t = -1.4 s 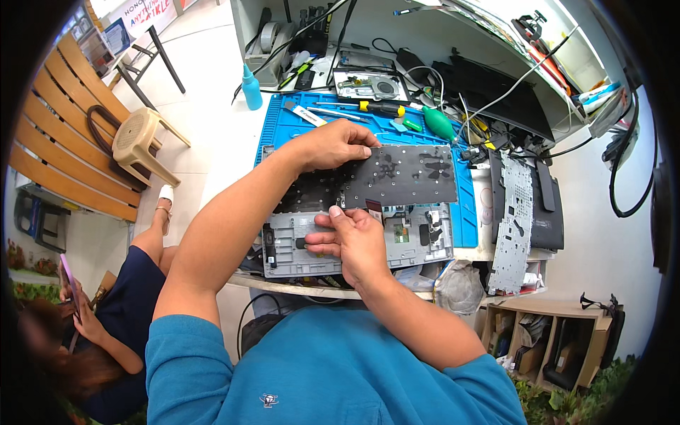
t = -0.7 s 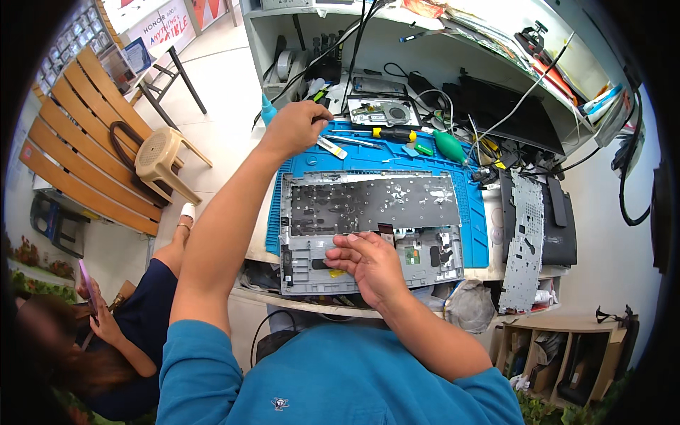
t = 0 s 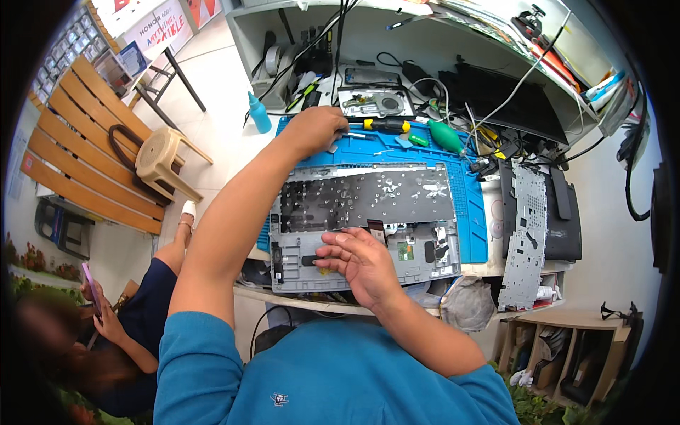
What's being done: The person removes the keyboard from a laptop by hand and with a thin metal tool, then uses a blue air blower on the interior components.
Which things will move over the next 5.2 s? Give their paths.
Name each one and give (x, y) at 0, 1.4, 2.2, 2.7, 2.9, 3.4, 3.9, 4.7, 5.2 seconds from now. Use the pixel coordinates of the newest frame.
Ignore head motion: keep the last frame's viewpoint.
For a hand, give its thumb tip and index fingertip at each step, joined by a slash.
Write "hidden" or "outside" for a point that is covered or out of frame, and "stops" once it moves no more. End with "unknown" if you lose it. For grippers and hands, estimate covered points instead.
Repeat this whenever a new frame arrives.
thin silver craft knife: (346, 134) hidden hidden hidden (308, 200) hidden hidden (308, 197) (321, 192)
left hand: (338, 137)/(345, 131) (291, 232)/(315, 224) (288, 222)/(318, 221) (288, 218)/(319, 219) (291, 213)/(321, 218) (290, 213)/(320, 219) (290, 230)/(318, 222) (296, 212)/(323, 216) (308, 203)/(329, 216)
right hand: (341, 236)/(338, 232) (349, 252)/(347, 227) (343, 254)/(346, 229) stops

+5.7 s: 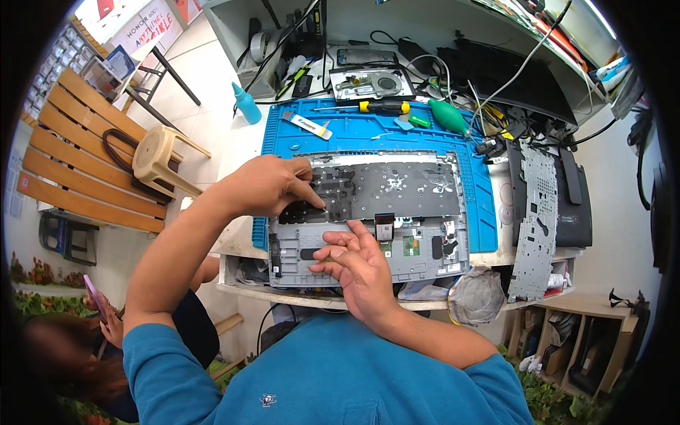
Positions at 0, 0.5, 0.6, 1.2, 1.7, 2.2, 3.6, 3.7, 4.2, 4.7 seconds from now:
thin silver craft knife: hidden hidden hidden (324, 214) (328, 212) (296, 131) hidden hidden hidden hidden
left hand: (289, 202)/(317, 206) (288, 206)/(316, 208) (291, 203)/(316, 203) (316, 218)/(320, 210) (319, 217)/(320, 205) (294, 139)/(286, 141) (269, 222)/(293, 214) (270, 222)/(293, 214) (271, 213)/(297, 209) (277, 217)/(299, 213)

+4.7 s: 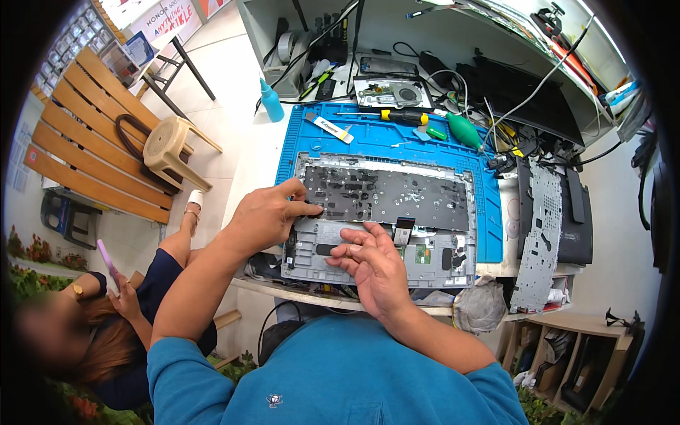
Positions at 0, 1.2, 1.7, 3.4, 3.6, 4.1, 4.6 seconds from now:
thin silver craft knife: hidden hidden (310, 186) (306, 188) (306, 183) (309, 173) (313, 171)
left hand: (293, 214)/(315, 212) (293, 200)/(320, 207) (291, 201)/(320, 207) (295, 202)/(321, 207) (299, 198)/(319, 205) (306, 196)/(323, 205) (308, 188)/(324, 202)

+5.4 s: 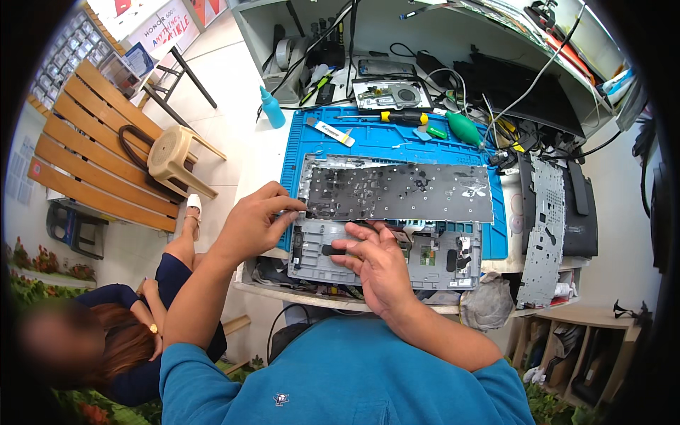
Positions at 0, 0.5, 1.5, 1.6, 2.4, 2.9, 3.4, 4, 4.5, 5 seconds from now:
thin silver craft knife: (285, 211) (285, 217) (346, 217) (348, 217) (349, 213) (357, 215) (367, 201) (376, 200) (380, 219) (266, 190)
left hand: (294, 215)/(302, 208) (293, 219)/(306, 214) (340, 215)/(348, 212) (341, 217)/(350, 210) (346, 217)/(348, 199) (348, 218)/(361, 227) (354, 210)/(370, 220) (364, 213)/(375, 229) (375, 235)/(384, 226) (273, 191)/(278, 179)
right hand: (352, 242)/(361, 222) (348, 243)/(358, 220) (354, 197)/(351, 197) (359, 196)/(356, 198) (366, 205)/(358, 198) (366, 217)/(362, 209) (375, 205)/(358, 189) (382, 206)/(355, 200) (373, 231)/(365, 220) (362, 228)/(359, 171)

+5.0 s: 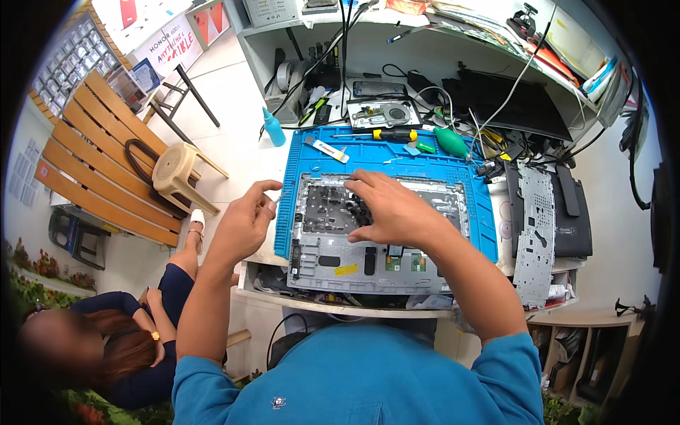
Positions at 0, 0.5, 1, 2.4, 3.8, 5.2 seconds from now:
thin silver craft knife: (268, 202) (280, 212) (283, 202) (295, 185) (304, 227) (308, 215)
left hand: (275, 203)/(279, 192) (287, 213)/(291, 206) (290, 205)/(292, 195) (309, 198)/(300, 199) (307, 233)/(320, 228) (301, 227)/(321, 227)
right hand: (356, 237)/(353, 185) (354, 238)/(345, 188) (353, 240)/(345, 189) (327, 208)/(329, 197) (331, 219)/(326, 198) (331, 219)/(325, 203)

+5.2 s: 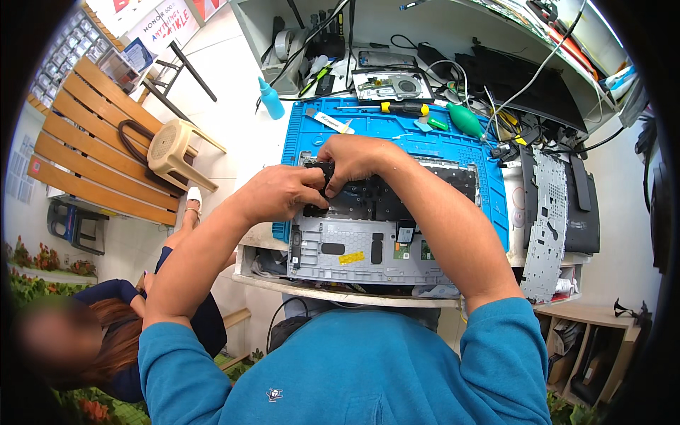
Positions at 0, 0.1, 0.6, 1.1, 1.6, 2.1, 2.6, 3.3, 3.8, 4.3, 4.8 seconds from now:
black laptop keyboard: (387, 194) (386, 194) (387, 195) (387, 195) (386, 194) (384, 184) (378, 158) (421, 42) (414, 117) (337, 148) (276, 139)
thin silver craft knife: (308, 193) hidden hidden hidden (303, 188) (279, 207) (275, 181) (344, 91) (344, 98) (270, 154) (218, 179)
left hand: (301, 207)/(322, 207) (301, 208)/(322, 208) (300, 202)/(322, 206) (300, 209)/(321, 209) (297, 198)/(314, 192) (285, 213)/(295, 205) (277, 186)/(283, 169) (354, 105)/(357, 80) (375, 138)/(376, 121) (295, 189)/(306, 159) (249, 196)/(254, 165)
right hand: (334, 198)/(328, 180) (334, 198)/(326, 180) (334, 198)/(329, 180) (334, 198)/(329, 179) (331, 196)/(328, 180) (328, 189)/(322, 172) (325, 156)/(319, 132) outside (489, 54)/(468, 52) (412, 135)/(403, 119) (322, 221)/(313, 212)

